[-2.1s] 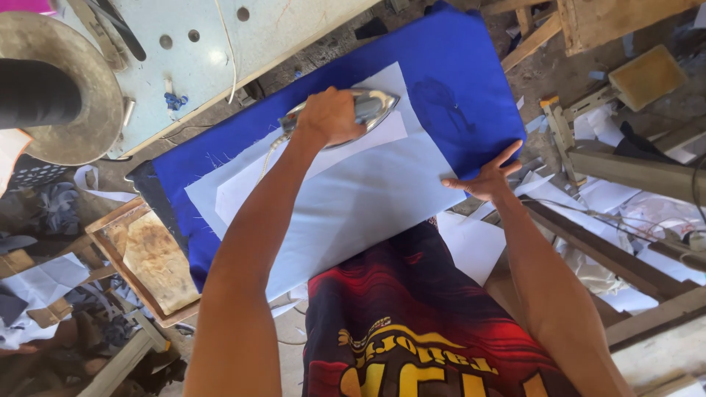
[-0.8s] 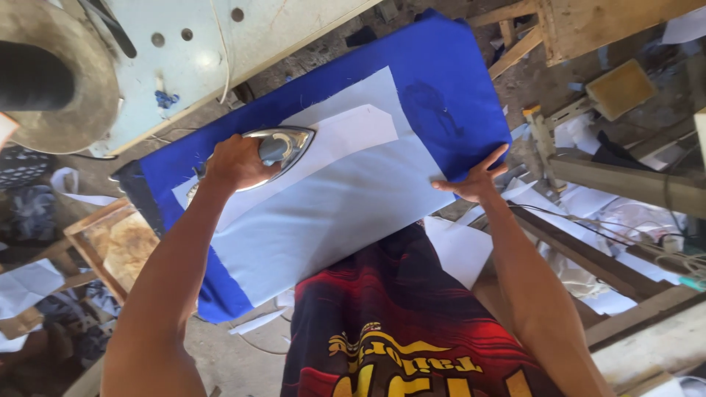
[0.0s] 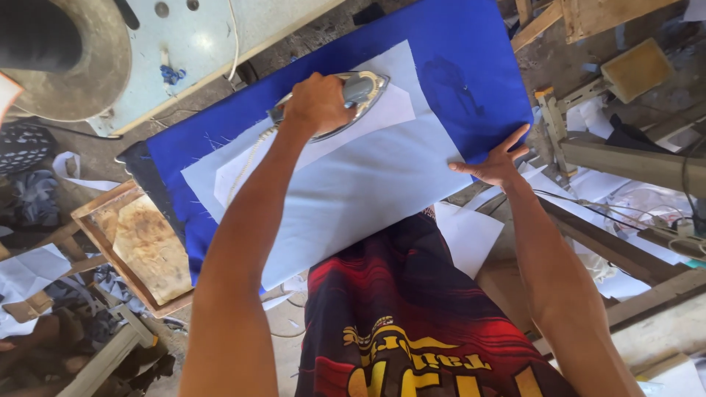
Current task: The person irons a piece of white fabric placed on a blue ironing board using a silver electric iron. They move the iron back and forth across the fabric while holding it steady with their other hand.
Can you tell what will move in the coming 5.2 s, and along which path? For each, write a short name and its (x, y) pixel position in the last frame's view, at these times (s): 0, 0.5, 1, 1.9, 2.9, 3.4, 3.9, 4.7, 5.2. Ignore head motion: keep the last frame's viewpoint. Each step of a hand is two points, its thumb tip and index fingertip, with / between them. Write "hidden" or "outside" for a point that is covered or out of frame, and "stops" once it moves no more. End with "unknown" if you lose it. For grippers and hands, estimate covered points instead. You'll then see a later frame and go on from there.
silver electric iron: (333, 104) (278, 134) (315, 114) (361, 95) (359, 92) (316, 113) (345, 92) (360, 128) (376, 108)
left hand: (357, 109)/(339, 99) (302, 141)/(281, 135) (345, 127)/(319, 118) (388, 102)/(368, 86) (383, 99)/(368, 86) (340, 119)/(321, 108) (374, 100)/(349, 87) (385, 146)/(368, 134) (400, 128)/(382, 114)

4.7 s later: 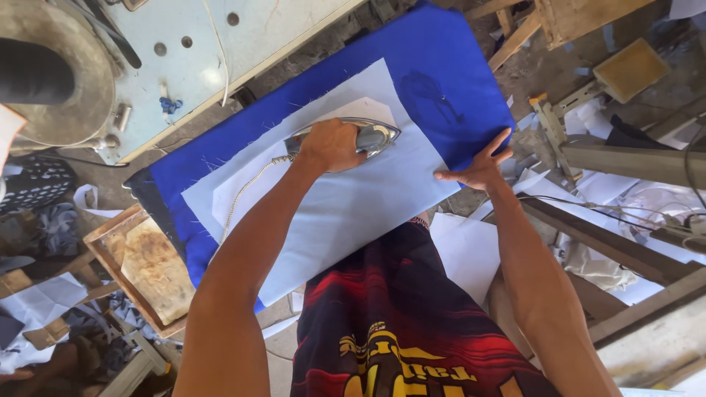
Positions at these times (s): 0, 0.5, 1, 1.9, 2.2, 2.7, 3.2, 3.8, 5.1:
silver electric iron: (343, 140) (357, 120) (360, 118) (322, 137) (360, 121) (327, 146) (240, 200) (195, 240) (277, 180)
left hand: (368, 155)/(352, 145) (381, 137)/(364, 126) (386, 129)/(368, 118) (351, 153)/(333, 147) (388, 132)/(375, 125) (355, 154)/(344, 148) (267, 206)/(256, 199) (220, 242)/(211, 237) (307, 187)/(292, 185)
right hand: (434, 176)/(508, 133) (434, 175)/(511, 132) (434, 176)/(510, 134) (431, 181)/(507, 135) (428, 180)/(506, 133) (432, 181)/(508, 134) (351, 144)/(381, 98) (323, 142)/(337, 98) (369, 126)/(385, 89)

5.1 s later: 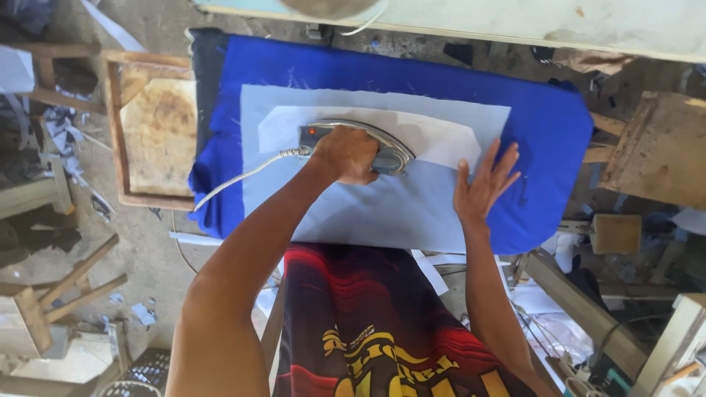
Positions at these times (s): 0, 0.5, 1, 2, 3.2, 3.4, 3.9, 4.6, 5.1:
silver electric iron: (355, 148) (420, 153) (437, 158) (262, 145) (457, 158) (441, 159) (328, 147) (252, 140) (259, 120)
left hand: (379, 175)/(363, 161) (437, 184)/(422, 166) (458, 188)/(445, 172) (279, 170)/(270, 150) (477, 181)/(468, 171) (457, 183)/(451, 177) (346, 175)/(337, 162) (273, 157)/(263, 146) (280, 130)/(261, 115)
right hand: (461, 160)/(497, 141) (534, 203)/(558, 193) (532, 203)/(558, 193) (532, 205)/(557, 195) (536, 205)/(560, 196) (542, 207)/(564, 203) (422, 162)/(456, 134) (412, 164)/(446, 133) (415, 163)/(447, 134)

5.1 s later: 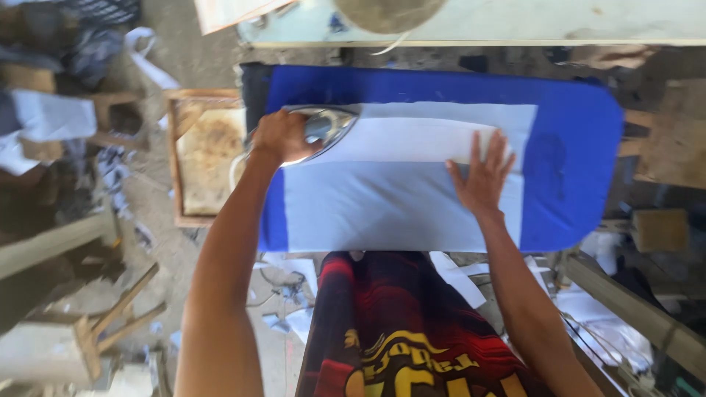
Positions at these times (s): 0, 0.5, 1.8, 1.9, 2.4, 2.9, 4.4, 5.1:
silver electric iron: (302, 133) (354, 131) (364, 134) (338, 132) (215, 148) (196, 159) (191, 150) (191, 150)
left hand: (322, 141)/(303, 130) (384, 144)/(365, 132) (394, 152)/(381, 132) (365, 148)/(352, 131) (212, 133)/(205, 148) (191, 116)/(153, 133) (408, 266)/(410, 229) (533, 250)/(534, 248)
right hand: (447, 162)/(477, 131) (548, 204)/(581, 199) (545, 203)/(582, 199) (543, 206)/(582, 200) (483, 291)/(503, 295) (414, 296)/(411, 296) (473, 269)/(496, 242) (528, 299)/(532, 295)

